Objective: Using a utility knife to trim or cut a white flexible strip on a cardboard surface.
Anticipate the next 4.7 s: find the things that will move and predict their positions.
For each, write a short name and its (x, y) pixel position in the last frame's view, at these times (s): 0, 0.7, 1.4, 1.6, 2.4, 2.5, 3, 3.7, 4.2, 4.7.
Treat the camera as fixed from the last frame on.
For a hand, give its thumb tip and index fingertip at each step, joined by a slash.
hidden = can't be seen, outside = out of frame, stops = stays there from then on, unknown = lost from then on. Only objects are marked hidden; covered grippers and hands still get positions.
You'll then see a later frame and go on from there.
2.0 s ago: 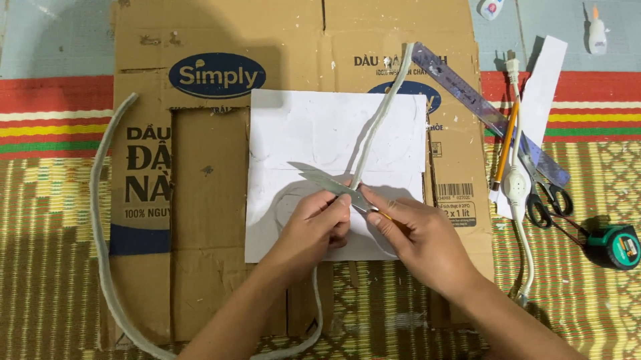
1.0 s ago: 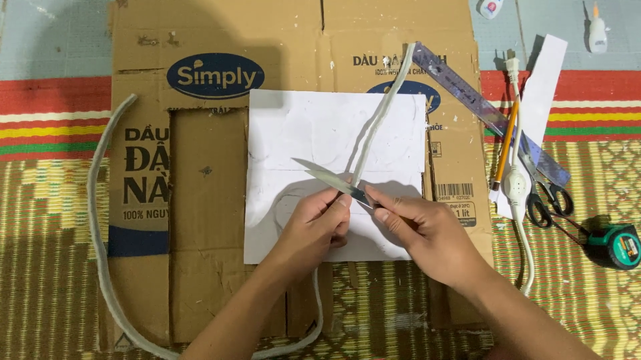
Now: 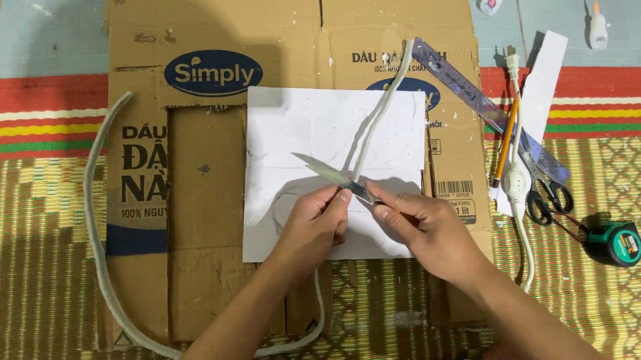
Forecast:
knife with yellow handle: (367, 194) (369, 193) (367, 193) (367, 191) (366, 188) (368, 186) (384, 165) (370, 189) (367, 195) (368, 203)
left hand: (345, 194)/(349, 217) (345, 193)/(362, 202) (347, 192)/(361, 207) (347, 191)/(362, 199) (341, 194)/(360, 173) (336, 198)/(350, 171) (344, 196)/(353, 172) (344, 199)/(364, 194) (346, 204)/(337, 215) (349, 211)/(342, 214)
right hand: (379, 216)/(366, 188) (378, 216)/(368, 186) (380, 215)/(368, 187) (381, 213)/(370, 186) (381, 212)/(369, 185) (382, 210)/(369, 183) (401, 195)/(389, 170) (388, 205)/(376, 192) (381, 213)/(371, 196) (379, 217)/(369, 201)

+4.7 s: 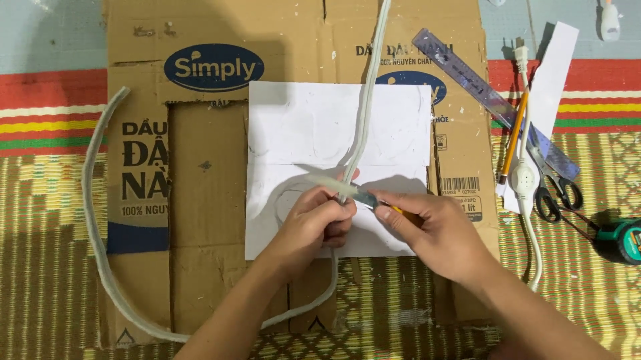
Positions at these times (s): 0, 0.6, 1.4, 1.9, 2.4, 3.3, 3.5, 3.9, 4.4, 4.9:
knife with yellow handle: (370, 200) (370, 204) (379, 193) (376, 195) (376, 195) (385, 185) (387, 186) (395, 176) stops
left hand: (350, 209)/(343, 212) (349, 214)/(362, 187) (346, 200)/(352, 166) stops
right hand: (381, 214)/(370, 198) (385, 215)/(371, 205) (391, 199)/(394, 228) (396, 199)/(390, 223) (397, 203)/(389, 223) (403, 195)/(391, 213) (403, 197)/(389, 207) (404, 196)/(392, 215) stops

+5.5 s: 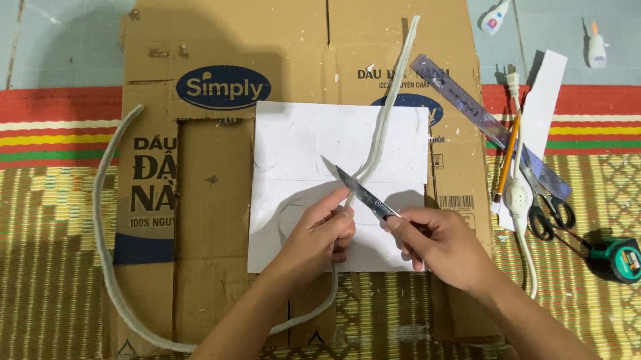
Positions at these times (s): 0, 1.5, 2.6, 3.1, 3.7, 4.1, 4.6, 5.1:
right hand: (403, 218)/(390, 225) (401, 216)/(390, 221) (397, 220)/(388, 225) (400, 220)/(391, 229) (399, 220)/(392, 231) (398, 221)/(392, 235) stops

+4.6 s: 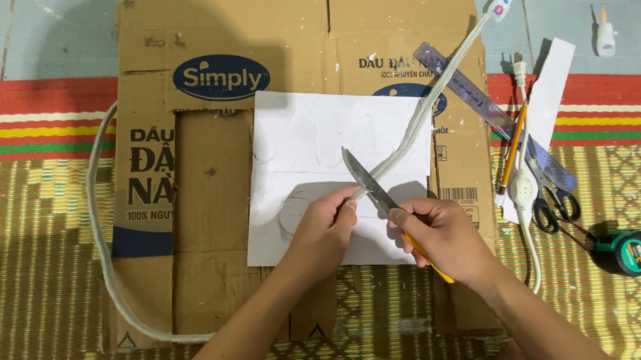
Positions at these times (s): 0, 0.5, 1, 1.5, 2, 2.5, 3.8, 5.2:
knife with yellow handle: (389, 204) (386, 207) (399, 194) (392, 197) (388, 203) (389, 201) (390, 196) (390, 195)
left hand: (350, 201)/(361, 189) (351, 201)/(362, 190) (346, 198)/(362, 195) (344, 197)/(361, 197) (344, 199)/(364, 206) (350, 201)/(370, 208) (349, 201)/(370, 215) (350, 201)/(371, 214)
right hand: (397, 217)/(391, 233) (395, 219)/(389, 232) (406, 206)/(395, 218) (402, 212)/(389, 219) (400, 216)/(387, 221) (397, 212)/(386, 219) (398, 210)/(388, 220) (396, 215)/(384, 221)

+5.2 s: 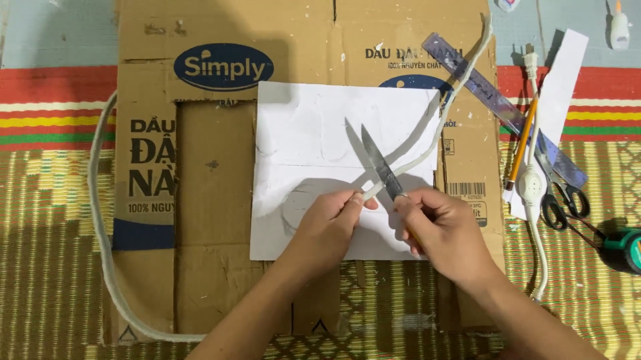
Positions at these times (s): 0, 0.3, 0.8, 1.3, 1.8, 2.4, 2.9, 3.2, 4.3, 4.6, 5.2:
knife with yellow handle: (395, 189) (390, 195) (393, 192) (394, 196) (389, 193) (390, 191) (390, 194) (384, 198) (380, 208) stops
long white flexible strip: (370, 192) (367, 193) (372, 189) (365, 188) (370, 187) (362, 185) (362, 187) (358, 188) (357, 192) stops
left hand: (355, 195)/(375, 208) (354, 194)/(375, 207) (361, 199)/(373, 195) (350, 189)/(360, 211) (358, 196)/(374, 192) (352, 198)/(363, 210) (352, 199)/(359, 219) (352, 197)/(359, 219) (337, 175)/(365, 209) (340, 173)/(365, 214) (341, 170)/(356, 220)
right hand: (401, 210)/(389, 215) (400, 209)/(390, 219) (404, 206)/(391, 215) (406, 204)/(393, 215) (396, 208)/(386, 217) (397, 207)/(386, 217) (397, 209)/(389, 223) (393, 213)/(385, 225) (389, 219)/(382, 234) (389, 218)/(381, 231) (385, 225)/(383, 238)

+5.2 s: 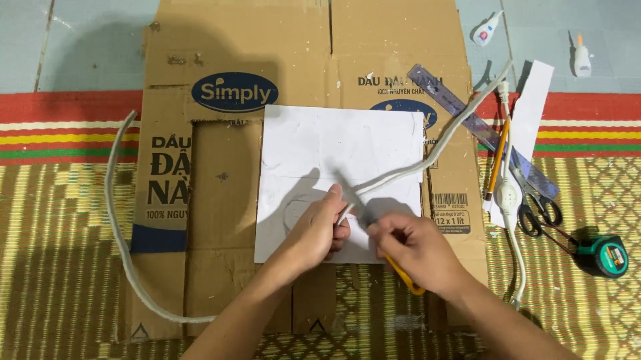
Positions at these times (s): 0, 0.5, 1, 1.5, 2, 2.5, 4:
left hand: (336, 183)/(350, 229) (337, 185)/(356, 223) (340, 184)/(351, 226) (341, 179)/(343, 227) (338, 184)/(351, 226) (340, 182)/(345, 228) (347, 218)/(340, 246)
right hand: (376, 233)/(375, 245) (378, 229)/(378, 246) (379, 233)/(374, 247) (378, 228)/(376, 240) (376, 235)/(376, 247) (369, 241)/(370, 254) (388, 226)/(386, 243)

